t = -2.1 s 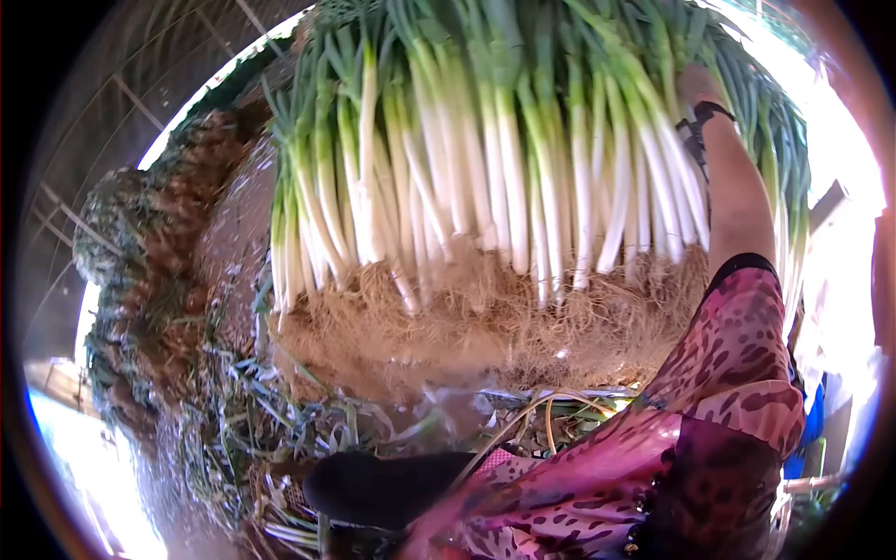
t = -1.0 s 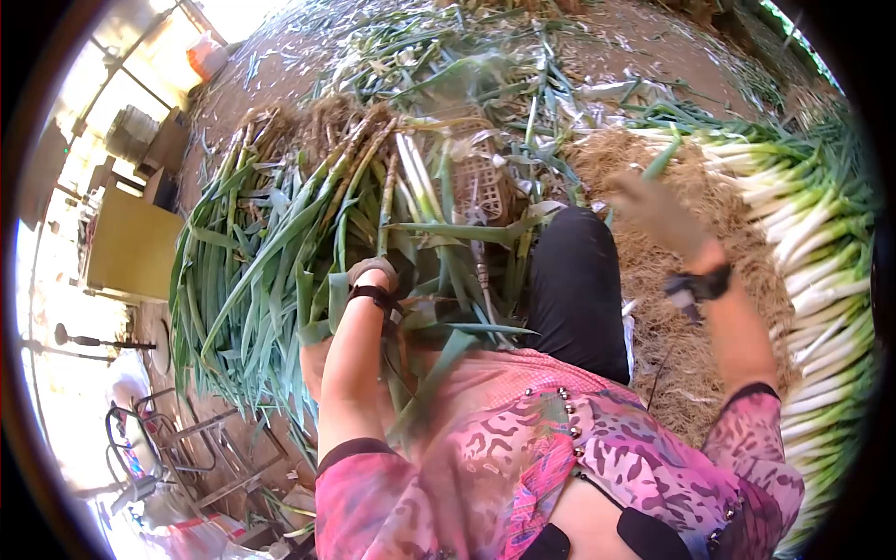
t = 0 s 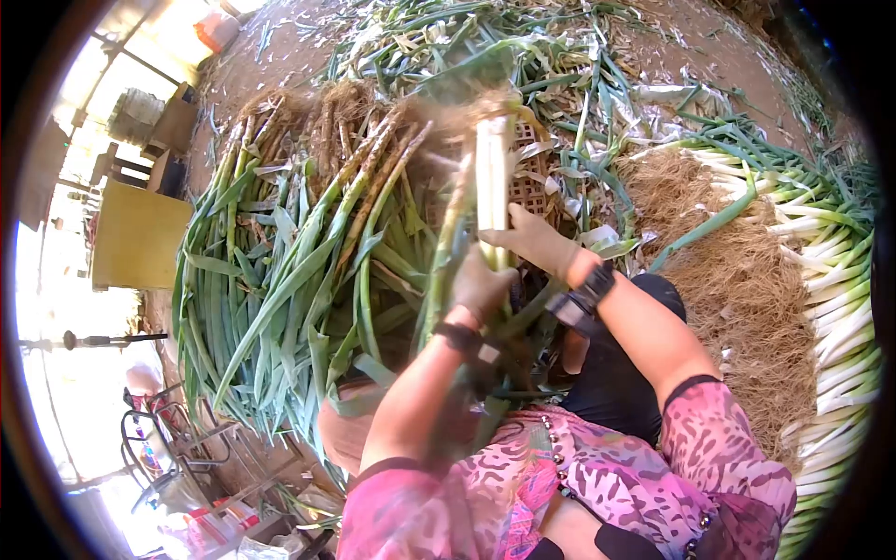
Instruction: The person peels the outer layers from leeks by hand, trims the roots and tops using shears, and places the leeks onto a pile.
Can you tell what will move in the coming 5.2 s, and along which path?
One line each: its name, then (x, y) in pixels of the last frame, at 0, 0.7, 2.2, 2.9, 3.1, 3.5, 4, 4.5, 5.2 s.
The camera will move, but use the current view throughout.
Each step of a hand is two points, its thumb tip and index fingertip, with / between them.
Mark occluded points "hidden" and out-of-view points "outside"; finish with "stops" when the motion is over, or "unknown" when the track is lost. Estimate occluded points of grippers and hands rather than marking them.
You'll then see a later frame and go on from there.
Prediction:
bunch of white-stalked leeks: (493, 203) (488, 220) (450, 268) (404, 273) (426, 278) (423, 272) (417, 263) (425, 266) (462, 258)
pale leek peelings: hidden hidden hidden hidden (498, 7) (390, 206) (451, 87) (514, 36) (465, 8)
left hand: (514, 269)/(490, 253) (464, 210)/(464, 207) (473, 295)/(479, 281) (424, 303)/(441, 299) (442, 315)/(452, 320) (450, 298)/(459, 295) (443, 307)/(452, 308) (448, 310)/(456, 311) (475, 297)/(461, 286)
right hand: (482, 236)/(494, 220) (477, 208)/(478, 201) (445, 258)/(430, 234) (428, 92)/(415, 84) outside (422, 205)/(406, 179) (436, 128)/(444, 129) (507, 25)/(500, 29) (458, 17)/(484, 21)

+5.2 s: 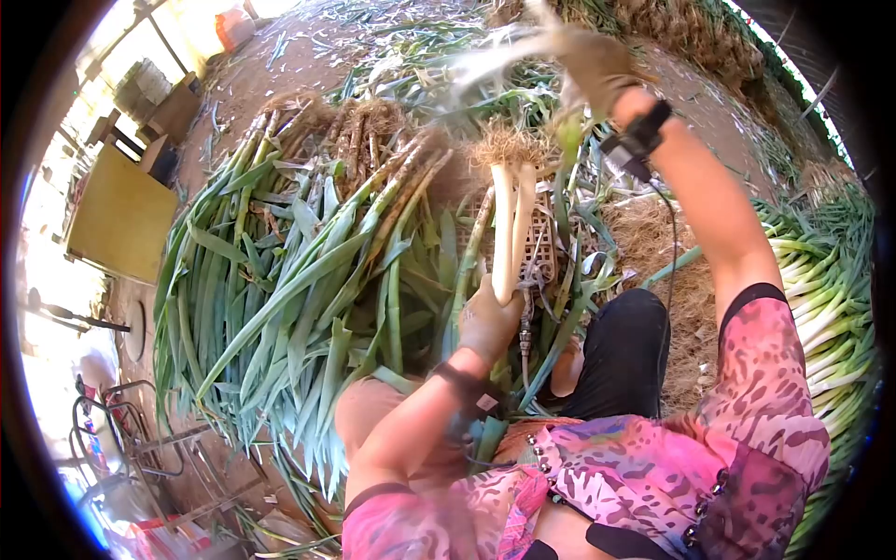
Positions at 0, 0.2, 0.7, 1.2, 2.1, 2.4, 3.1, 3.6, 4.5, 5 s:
bunch of white-stalked leeks: (508, 255) (460, 234) (243, 11) outside hidden (829, 401) (826, 379) hidden hidden hidden
metal trimming tool with hose: (526, 311) (526, 311) (526, 311) (526, 311) hidden hidden hidden (605, 262) (537, 239) (402, 247)
leek with green leaves: hidden hidden hidden hidden hidden hidden hidden (564, 290) (478, 225) (460, 235)
pale leek peelings: (553, 56) (573, 141) hidden hidden hidden hidden hidden hidden hidden hidden
left hand: (519, 288)/(501, 283) (486, 263)/(482, 262) outside unknown
right hand: (548, 61)/(562, 69) (573, 195)/(571, 192) (612, 14)/outside (669, 315)/(673, 278) (855, 369)/(849, 377) (832, 389)/(825, 395) (823, 387)/(818, 388) (630, 304)/(642, 264) (551, 208)/(546, 220) (495, 250)/(495, 235)

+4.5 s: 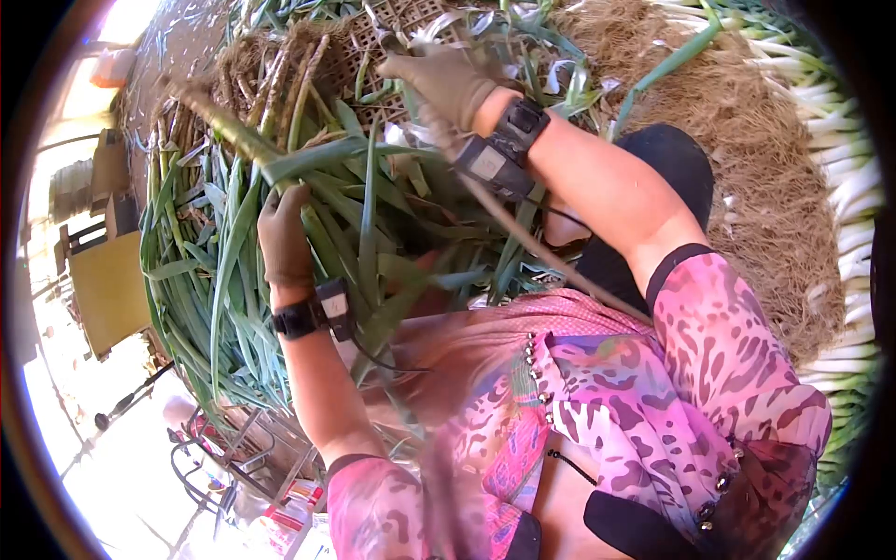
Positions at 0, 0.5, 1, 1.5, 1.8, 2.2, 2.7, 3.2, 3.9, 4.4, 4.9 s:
metal trimming tool with hose: (416, 98) (270, 192) (246, 222) (245, 219) (256, 211) (260, 199) (265, 199) (265, 187) (287, 161) (279, 171) (266, 189)
leek with green leaves: (273, 161) (260, 186) (238, 214) (250, 191) (263, 181) (249, 176) (233, 182) (251, 138) (277, 118) (217, 135) (180, 191)
handful of loose leek leaves: hidden hidden (469, 238) (487, 222) (483, 213) (486, 194) hidden hidden hidden hidden hidden
handful of long green leaves: hidden hidden (522, 152) (522, 152) (522, 152) (522, 152) (522, 152) (556, 144) (479, 21) hidden hidden
green leek leaf scraps: hidden (391, 93) (391, 93) (391, 93) (391, 93) (391, 93) (391, 93) (391, 93) (391, 93) (384, 90) (375, 144)
left hand: (305, 188)/(308, 176) (327, 219)/(334, 207) (299, 251)/(305, 230) (290, 231)/(306, 237) (300, 226)/(310, 223) (311, 221)/(320, 212) (306, 214)/(320, 215) (308, 190)/(317, 200) (326, 170)/(338, 183) (322, 183)/(334, 188) (304, 205)/(323, 220)
right hand: (383, 65)/(402, 76) (363, 140)/(369, 116) (480, 247)/(466, 212) (476, 254)/(470, 234) (472, 238)/(470, 230) (506, 178)/(502, 173) outside (558, 94)/(576, 107) outside (356, 52)/(390, 40) (396, 148)/(384, 151)

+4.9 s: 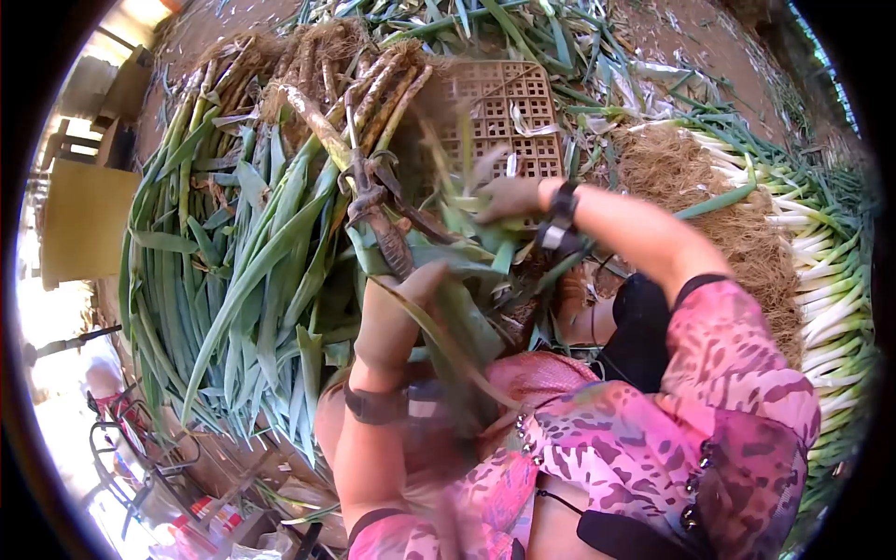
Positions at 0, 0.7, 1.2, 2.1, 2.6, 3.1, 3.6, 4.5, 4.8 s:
metal trimming tool with hose: (377, 217) (375, 226) (384, 228) (521, 280) (525, 246) (560, 268) (547, 350) (537, 324) (530, 269)
leek with green leaves: (361, 182) (350, 206) (356, 211) (499, 268) (509, 244) (489, 262) (490, 275) (493, 285) (496, 289)
green leek leaf scraps: (469, 210) (437, 194) (460, 105) hidden hidden hidden hidden hidden hidden
left hand: (438, 261)/(447, 284) (437, 288)/(436, 285) (447, 284)/(451, 282) (513, 288)/(520, 245) (504, 263)/(519, 258) (494, 278)/(502, 269) (491, 284)/(498, 275) (501, 300)/(499, 284) (499, 304)/(502, 290)
right hand: (487, 222)/(469, 219) (422, 206)/(438, 195) (500, 87)/(508, 68) (510, 306)/(506, 255) (496, 270)/(497, 250) (575, 333)/(579, 302) (563, 399)/(570, 364) (552, 363)/(560, 335) (534, 306)/(549, 285)

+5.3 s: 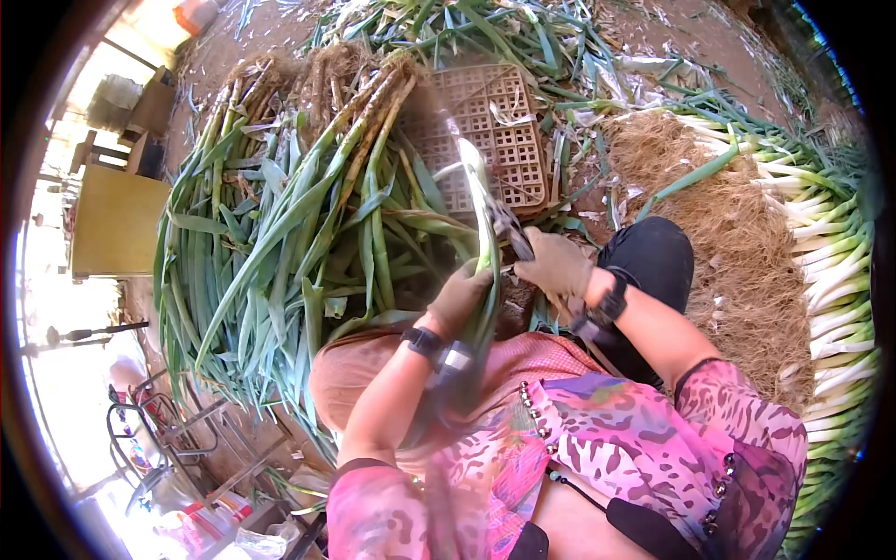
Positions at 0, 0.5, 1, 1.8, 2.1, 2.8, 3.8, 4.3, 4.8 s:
metal trimming tool with hose: (510, 227) (508, 207) (488, 165) (511, 205) (524, 213) (497, 198) (499, 184) (516, 210) (512, 252)
leek with green leaves: (486, 245) (499, 219) (484, 219) (533, 169) stops
leek with green leaves: (372, 182) (372, 182) (372, 182) (379, 176) (473, 185) (479, 201) (494, 187) stops
leek with green leaves: hidden hidden (375, 162) (375, 162) (375, 162) (375, 162) (369, 176) (454, 165) (480, 189)
left hand: (493, 267)/(502, 262) (476, 263)/(494, 260) (453, 268)/(473, 257) (388, 199)/(371, 194) (483, 210)/(481, 206) (483, 239)/(483, 234) (380, 200)/(362, 184) (457, 180)/(448, 185) (477, 227)/(469, 224)
right hand: (518, 266)/(531, 245) (512, 235)/(521, 222) (486, 189)/(498, 192) (518, 240)/(533, 230) (526, 240)/(537, 238) (501, 226)/(510, 220) (506, 214)/(519, 204) (513, 232)/(523, 235) (527, 290)/(536, 271)

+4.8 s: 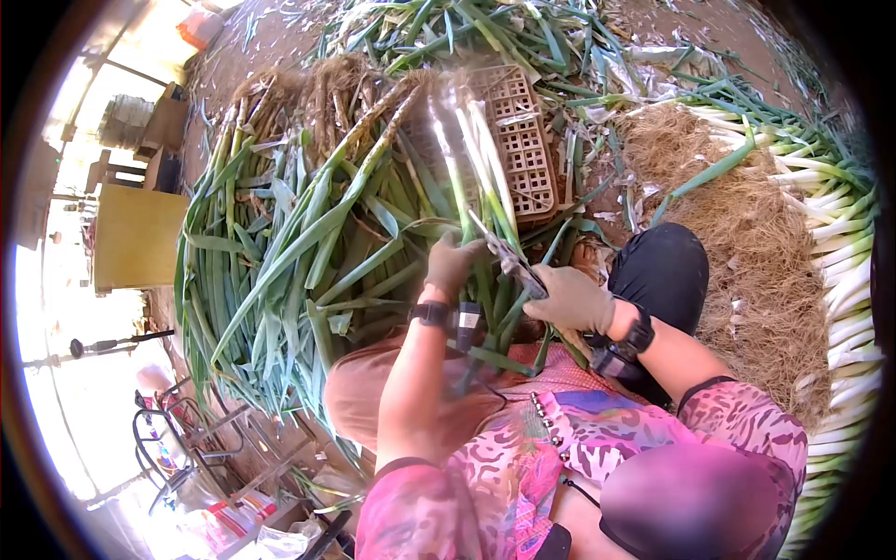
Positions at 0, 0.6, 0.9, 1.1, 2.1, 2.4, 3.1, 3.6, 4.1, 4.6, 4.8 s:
metal trimming tool with hose: (515, 266) (478, 165) (522, 281) (528, 304) (481, 169) (491, 175) (524, 250) (520, 268) (513, 263) (485, 179) (502, 222)
leek with green leaves: (465, 217) (477, 218) (457, 226) (460, 229) (486, 221) (470, 206) (470, 206) (470, 206) (470, 206) hidden hidden
leek with green leaves: (333, 165) (333, 165) (333, 165) (333, 165) (333, 165) (333, 165) (322, 186) (452, 194) (456, 208) (472, 209) (472, 216)
left hand: (482, 241)/(475, 236) (495, 258)/(490, 255) (473, 247)/(483, 245) (475, 248)/(485, 247) (512, 262)/(509, 255) (487, 247)/(472, 240) (333, 215)/(326, 207) (468, 223)/(460, 210) (476, 237)/(467, 217) (497, 246)/(484, 226) (499, 243)/(497, 230)
right hand: (530, 305)/(541, 285) (479, 194)/(497, 190) (535, 319)/(546, 298) (546, 345)/(558, 322) (492, 202)/(505, 184) (501, 204)/(511, 186) (532, 284)/(543, 271) (528, 309)/(540, 288) (527, 305)/(542, 284) (489, 213)/(509, 204) (513, 260)/(527, 243)

